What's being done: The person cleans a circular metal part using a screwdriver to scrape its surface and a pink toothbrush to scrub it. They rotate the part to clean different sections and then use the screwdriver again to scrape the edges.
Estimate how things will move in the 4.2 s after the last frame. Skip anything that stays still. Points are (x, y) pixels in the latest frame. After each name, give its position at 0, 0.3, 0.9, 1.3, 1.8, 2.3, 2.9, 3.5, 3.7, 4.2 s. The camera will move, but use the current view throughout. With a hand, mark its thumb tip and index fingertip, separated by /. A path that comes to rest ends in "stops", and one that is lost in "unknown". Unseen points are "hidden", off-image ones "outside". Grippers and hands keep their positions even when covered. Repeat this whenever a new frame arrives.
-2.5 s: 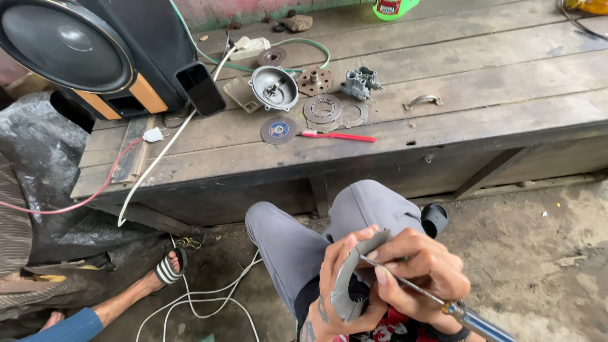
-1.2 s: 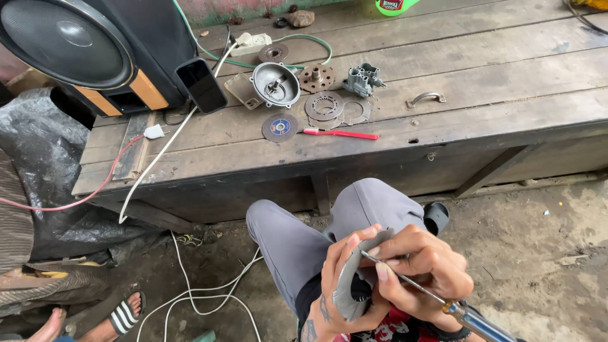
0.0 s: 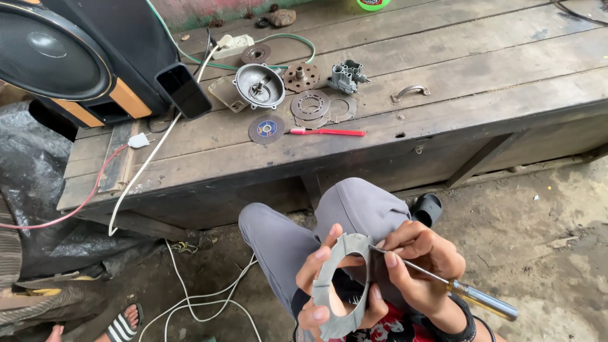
grey metal ring plate: (343, 285) (344, 282) (341, 280) (343, 283) (346, 281) (342, 283) (340, 280) (355, 222) (348, 220) (345, 220)
blue-handled screwdriver: (445, 282) (444, 278) (438, 280) (441, 281) (443, 282) (437, 292) (437, 289) (431, 297) (428, 304) (422, 304)
left hand: (375, 284)/(323, 301) (375, 275)/(326, 300) (372, 273)/(325, 302) (375, 274)/(331, 317) (377, 272)/(329, 311) (378, 274)/(324, 306) (375, 280)/(319, 295) (348, 236)/(339, 198) (340, 230)/(328, 197) (338, 232)/(324, 198)
right hand: (388, 258)/(404, 265) (387, 254)/(405, 263) (384, 254)/(400, 263) (385, 253)/(405, 263) (387, 254)/(405, 264) (381, 262)/(398, 270) (384, 259)/(399, 271) (379, 268)/(396, 275) (373, 269)/(396, 281) (371, 265)/(393, 277)

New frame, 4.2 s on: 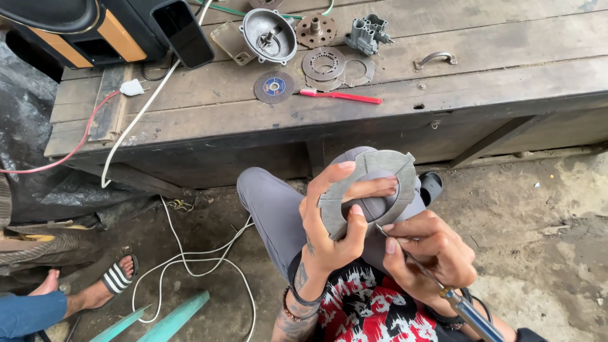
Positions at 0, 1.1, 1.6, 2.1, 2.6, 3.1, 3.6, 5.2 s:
left hand: (357, 207)/(348, 168) (352, 206)/(341, 168) (352, 208)/(340, 167) (352, 207)/(338, 169) stops

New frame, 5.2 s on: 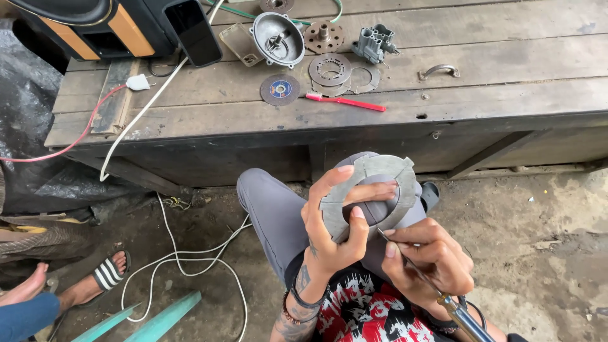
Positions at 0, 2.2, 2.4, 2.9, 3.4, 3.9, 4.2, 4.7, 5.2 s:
grey metal ring plate: (369, 199) (391, 209) (392, 211) (394, 213) (366, 248) (364, 243) (366, 243) (362, 244) (361, 245)
blue-handled screwdriver: (438, 293) (454, 257) (453, 259) (451, 272) (442, 283) (441, 285) (443, 286) (445, 280) (439, 288)
right hand: (388, 246)/(412, 262) (409, 207)/(428, 219) (411, 209)/(427, 221) (412, 221)/(425, 233) (396, 238)/(413, 251) (395, 242)/(414, 255) (395, 241)/(415, 254) (397, 235)/(416, 251) (393, 241)/(410, 256)

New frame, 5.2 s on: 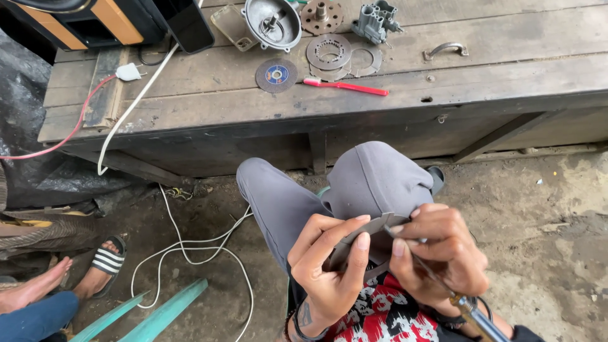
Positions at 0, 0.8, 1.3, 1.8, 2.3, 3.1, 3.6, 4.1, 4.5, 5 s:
grey metal ring plate: (365, 246) (369, 249) (375, 236) (371, 240) stops
blue-handled screwdriver: (448, 290) (449, 288) (453, 294) (435, 290) (445, 293) (445, 291) (447, 297) (441, 292) stops
left hand: (365, 237)/(366, 219) (356, 240)/(361, 210) (359, 237)/(357, 208) (373, 249)/(370, 212) (371, 248)/(375, 217) (374, 249)/(375, 218) (373, 250)/(374, 220) stops
right hand: (398, 239)/(417, 256) (396, 237)/(417, 253) (406, 249)/(422, 257) (390, 247)/(407, 252) (393, 250)/(407, 254) (395, 249)/(410, 255) (394, 253)/(410, 261) (393, 249)/(409, 256) stops

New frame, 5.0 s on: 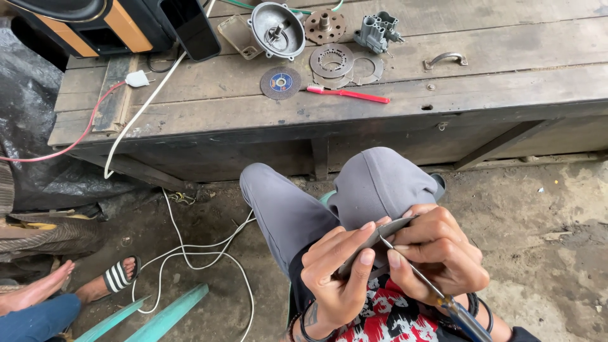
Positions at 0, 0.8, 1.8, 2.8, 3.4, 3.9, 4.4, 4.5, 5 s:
blue-handled screwdriver: (439, 294) (440, 293) (439, 296) (431, 301) stops
left hand: (375, 251)/(374, 226) (374, 251)/(374, 228) (373, 251)/(373, 230) (366, 255)/(366, 232) stops
right hand: (391, 253)/(405, 260) (392, 250)/(408, 259) (393, 251)/(407, 260) (386, 256)/(401, 271) (383, 256)/(401, 269) (385, 257)/(399, 269) (383, 260)/(402, 275) stops

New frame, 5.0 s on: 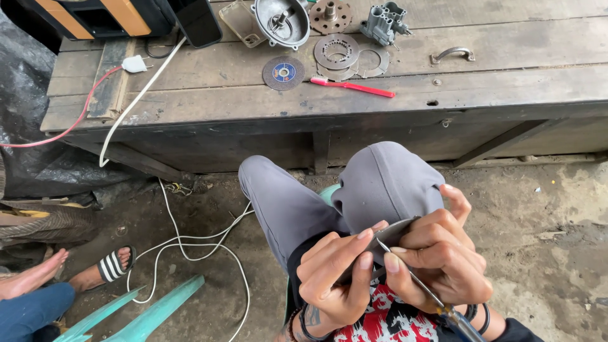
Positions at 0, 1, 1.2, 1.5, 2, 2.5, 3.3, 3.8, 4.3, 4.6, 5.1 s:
grey metal ring plate: (375, 249) (368, 257) (371, 258) stops
blue-handled screwdriver: (436, 300) (459, 291) (465, 288) (467, 287) (461, 294) (455, 297) (461, 294) (466, 288) (459, 298) stops
left hand: (371, 254)/(371, 230) (367, 265)/(365, 238) (371, 267)/(372, 242) (373, 266)/(371, 243) stops
right hand: (387, 257)/(405, 271) (411, 246)/(423, 257) (417, 243)/(430, 256) (418, 241)/(431, 257) (418, 242)/(428, 259) (414, 245)/(425, 260) (416, 242)/(427, 257) (421, 239)/(432, 255) (418, 243)/(427, 260) stops

